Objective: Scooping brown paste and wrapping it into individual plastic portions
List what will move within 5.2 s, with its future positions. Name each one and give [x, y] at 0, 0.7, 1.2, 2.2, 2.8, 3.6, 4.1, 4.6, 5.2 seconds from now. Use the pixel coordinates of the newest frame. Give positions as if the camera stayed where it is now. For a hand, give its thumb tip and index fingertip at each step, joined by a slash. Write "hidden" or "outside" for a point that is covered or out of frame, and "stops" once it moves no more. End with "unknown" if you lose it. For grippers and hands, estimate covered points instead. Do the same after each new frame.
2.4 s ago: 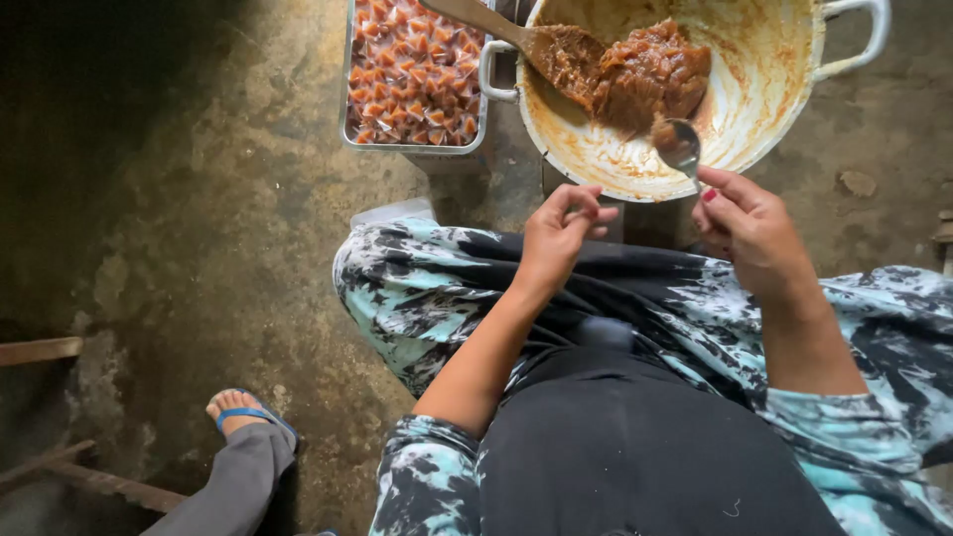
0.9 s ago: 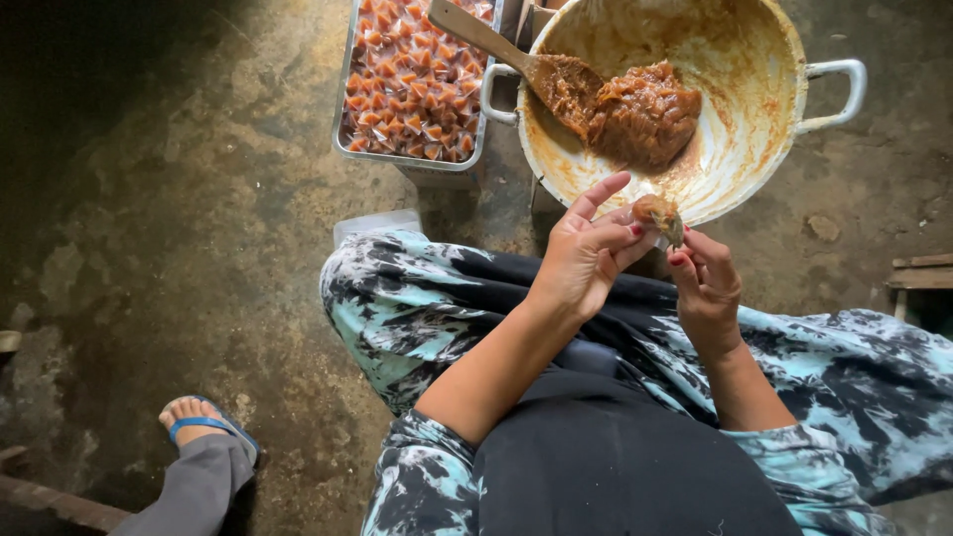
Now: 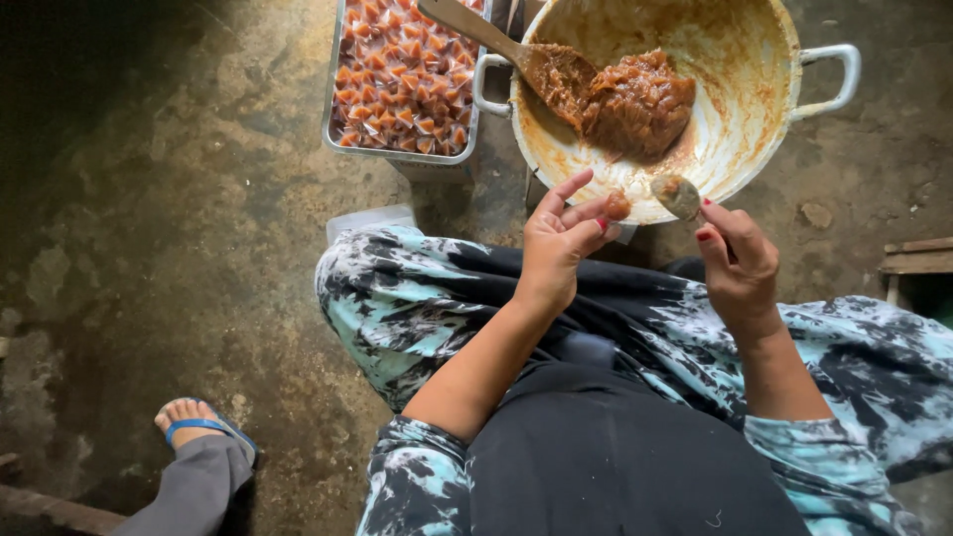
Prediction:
small metal spoon: [683, 201] [663, 196] [649, 193] stops
clear plastic wrapper with brown paste: [615, 208] [596, 190] [623, 211] [641, 212] [633, 210] [675, 273] [675, 265] [669, 259] [670, 257]
left hand: [605, 224]/[589, 175] [577, 193]/[578, 176] [605, 203]/[609, 196] [649, 234]/[649, 201] [646, 228]/[644, 195] [670, 291]/[685, 253] [660, 269]/[668, 236] [669, 269]/[670, 234] [670, 274]/[665, 231]
right hand: [701, 225]/[703, 200] [641, 194]/[627, 181] [643, 224]/[641, 202] [676, 240]/[688, 199] [662, 230]/[665, 221] [705, 250]/[687, 229] [693, 260]/[647, 214] [707, 248]/[644, 201] [710, 240]/[669, 197]

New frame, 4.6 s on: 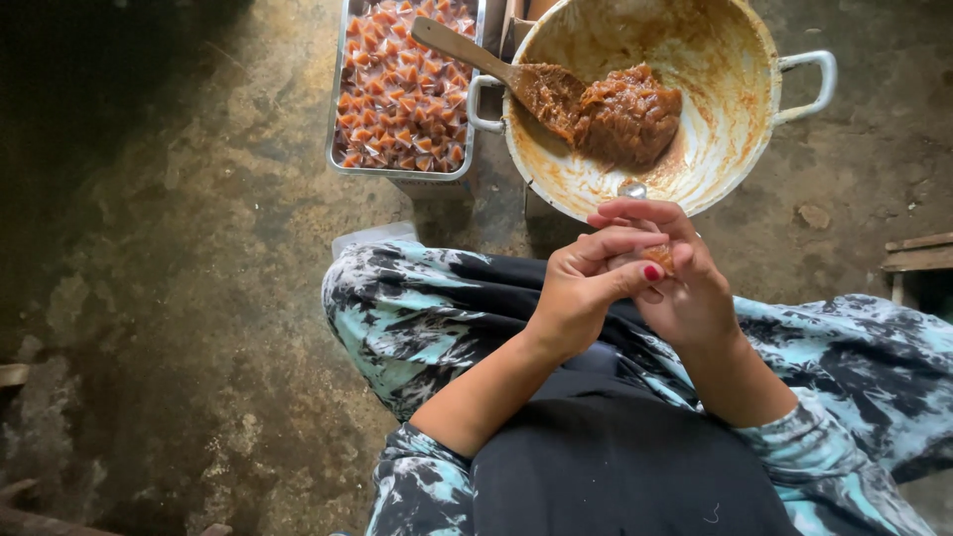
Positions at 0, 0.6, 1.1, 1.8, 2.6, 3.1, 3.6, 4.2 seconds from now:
left hand: [658, 269]/[658, 235] [658, 273]/[652, 231] [633, 245]/[651, 229] [643, 264]/[647, 255] [632, 232]/[641, 218] [639, 240]/[644, 223] [654, 263]/[651, 236] [663, 273]/[657, 246]
right hand: [692, 246]/[631, 204] [692, 237]/[654, 199] [669, 250]/[671, 251] [687, 251]/[671, 262] [663, 264]/[673, 230] [674, 259]/[679, 232] [679, 270]/[685, 248] [682, 261]/[685, 251]

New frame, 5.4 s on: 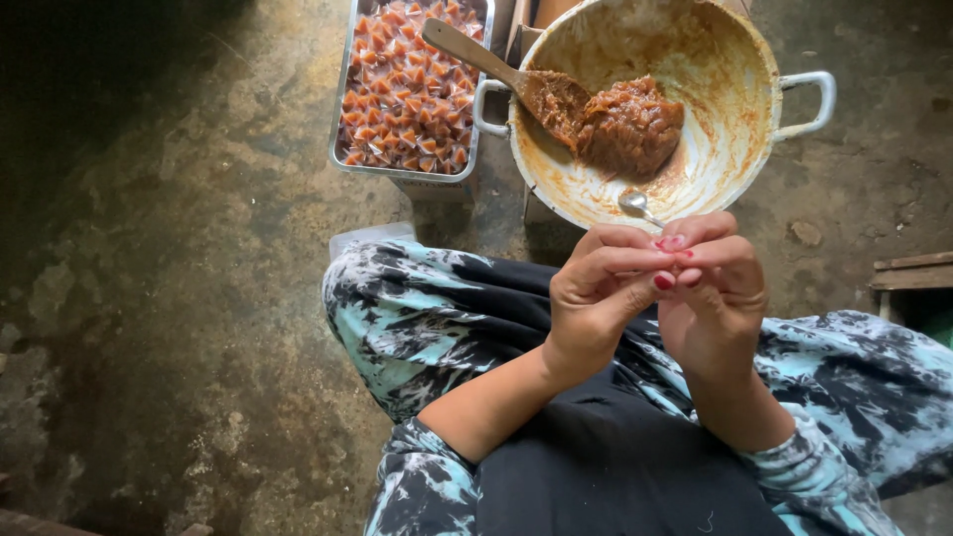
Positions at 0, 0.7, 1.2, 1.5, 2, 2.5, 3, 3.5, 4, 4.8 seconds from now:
clear plastic wrapper with brown paste: [675, 262] [671, 261] [668, 255] [661, 253] [661, 254] [660, 251] [656, 241] [469, 156] hidden hidden
left hand: [667, 277]/[664, 249] [666, 283]/[660, 260] [664, 276]/[663, 257] [651, 263]/[646, 236] [656, 269]/[651, 239] [646, 262]/[646, 240] [646, 254]/[643, 234] [461, 160]/[456, 150] [467, 72]/[479, 64] [548, 251]/[548, 240]
right hand: [687, 271]/[683, 262] [686, 276]/[679, 270] [683, 269]/[676, 268] [686, 255]/[671, 241] [674, 259]/[677, 246] [677, 263]/[677, 242] [665, 248]/[666, 243] [662, 250]/[662, 235] [639, 274]/[630, 286] outside

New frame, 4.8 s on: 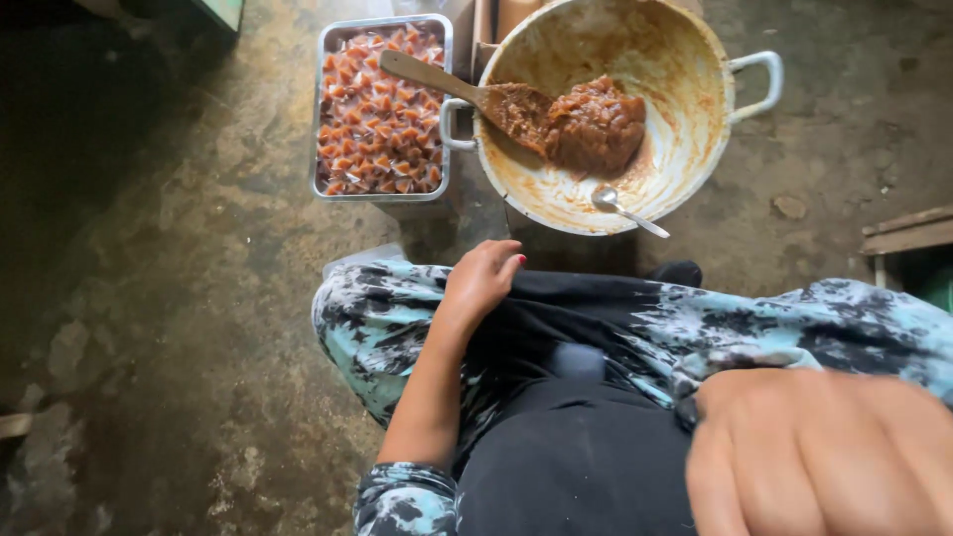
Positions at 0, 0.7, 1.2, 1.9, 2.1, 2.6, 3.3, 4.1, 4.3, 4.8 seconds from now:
small metal spoon: [624, 211] [624, 211] [624, 211] [624, 211] [624, 211] [590, 199] [561, 182] [579, 194] [570, 172] [560, 178]
clear plastic wrapper with brown paste: hidden hidden hidden hidden hidden hidden [568, 307] [564, 269] stops
left hand: [519, 260]/[520, 248] [509, 248]/[511, 236] [566, 353]/[556, 348] [581, 358]/[581, 348] [578, 355]/[582, 351] [573, 337]/[583, 328] [566, 294]/[574, 294] [559, 243]/[564, 260] stops
right hand: outside/[872, 524] [823, 350]/[830, 367] [851, 356]/[855, 364] [806, 279]/[802, 266] [720, 264]/[723, 244] [620, 209]/[621, 203] [591, 185]/[583, 180] [609, 201]/[597, 190] [605, 194]/[593, 177] [600, 198]/[586, 182]

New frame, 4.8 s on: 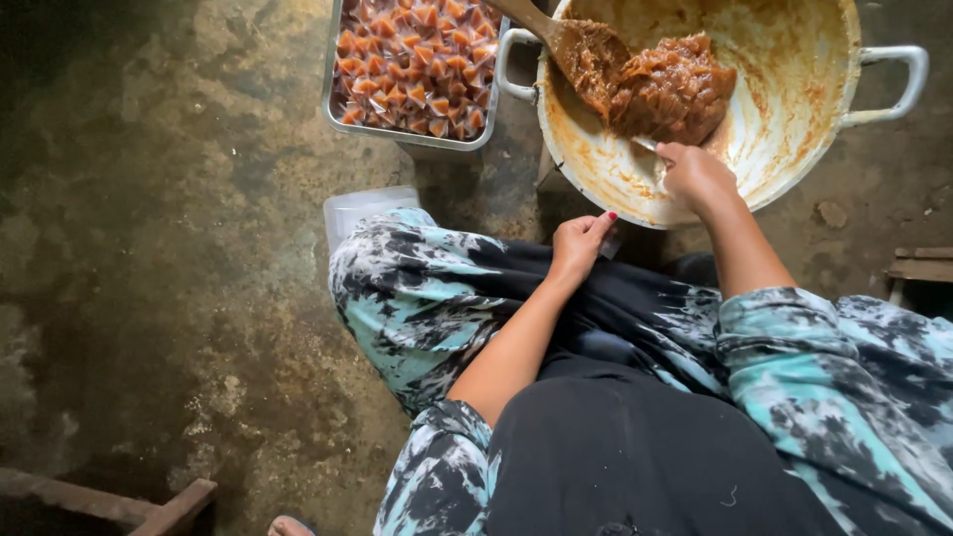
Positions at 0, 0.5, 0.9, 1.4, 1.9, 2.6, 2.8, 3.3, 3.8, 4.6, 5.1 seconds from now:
small metal spoon: [646, 144] [657, 152] [647, 151] [655, 146] [658, 159] [734, 240] [737, 259] [750, 271] [747, 252] [767, 238] [767, 238]
clear plastic wrapper with brown paste: [609, 243] [610, 243] [609, 241] [609, 242] [612, 244] [671, 221] [683, 230] [687, 238] [662, 218] [654, 214] [674, 248]
left hand: [612, 213]/[612, 232] [613, 212]/[611, 233] [613, 211]/[611, 232] [611, 213]/[609, 235] [603, 241]/[614, 232] [665, 239]/[660, 184] [679, 245]/[667, 185] [685, 257]/[671, 197] [651, 244]/[635, 193] [633, 213]/[634, 196] [652, 231]/[651, 224]
right hand: [673, 172]/[658, 148] [684, 172]/[667, 152] [676, 174]/[658, 154] [668, 159]/[664, 160] [693, 183]/[670, 163] [727, 260]/[728, 225] [723, 267]/[726, 233] [719, 279]/[730, 250] [732, 264]/[737, 231] [675, 237]/[674, 215] [695, 257]/[692, 236]

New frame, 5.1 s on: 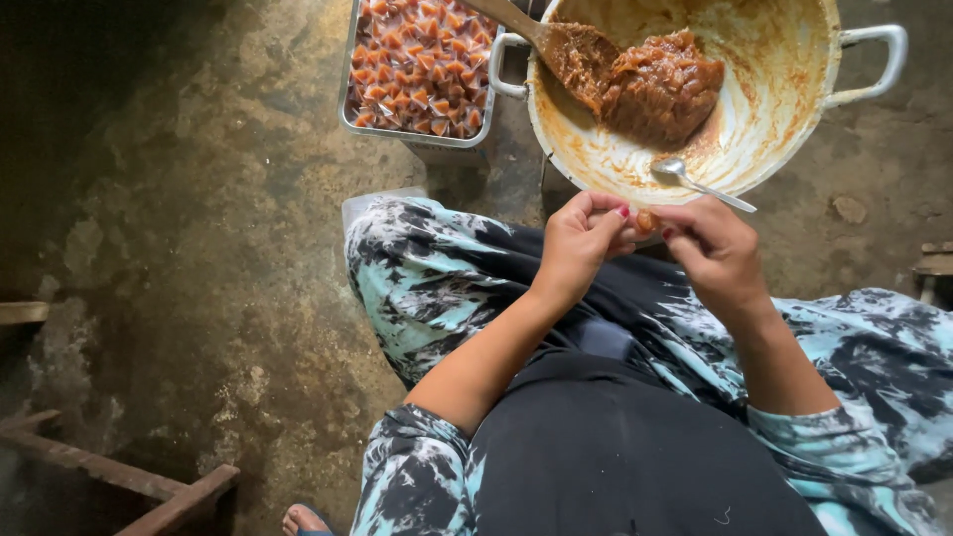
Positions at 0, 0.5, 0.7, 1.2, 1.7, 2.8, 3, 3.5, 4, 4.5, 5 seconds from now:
clear plastic wrapper with brown paste: [643, 223] [660, 224] [657, 218] [666, 225] [696, 273] [682, 254] [679, 271] [679, 250] [685, 233] [689, 234] [701, 246]
left hand: [624, 209]/[625, 204] [660, 245]/[662, 199] [657, 242]/[659, 205] [664, 249]/[661, 216] [675, 280]/[687, 248] [658, 256]/[673, 221] [662, 256]/[677, 243] [664, 230]/[673, 225] [663, 220]/[671, 201] [675, 225]/[680, 210] [693, 246]/[692, 220]
right hand: [661, 230]/[655, 208] [683, 236]/[677, 180] [698, 248]/[709, 209] [705, 244]/[711, 249] [712, 278]/[712, 208] [701, 267]/[706, 256] [708, 262]/[704, 260] [712, 229]/[697, 236] [695, 242]/[703, 210] [711, 237]/[711, 217] [721, 248]/[721, 228]

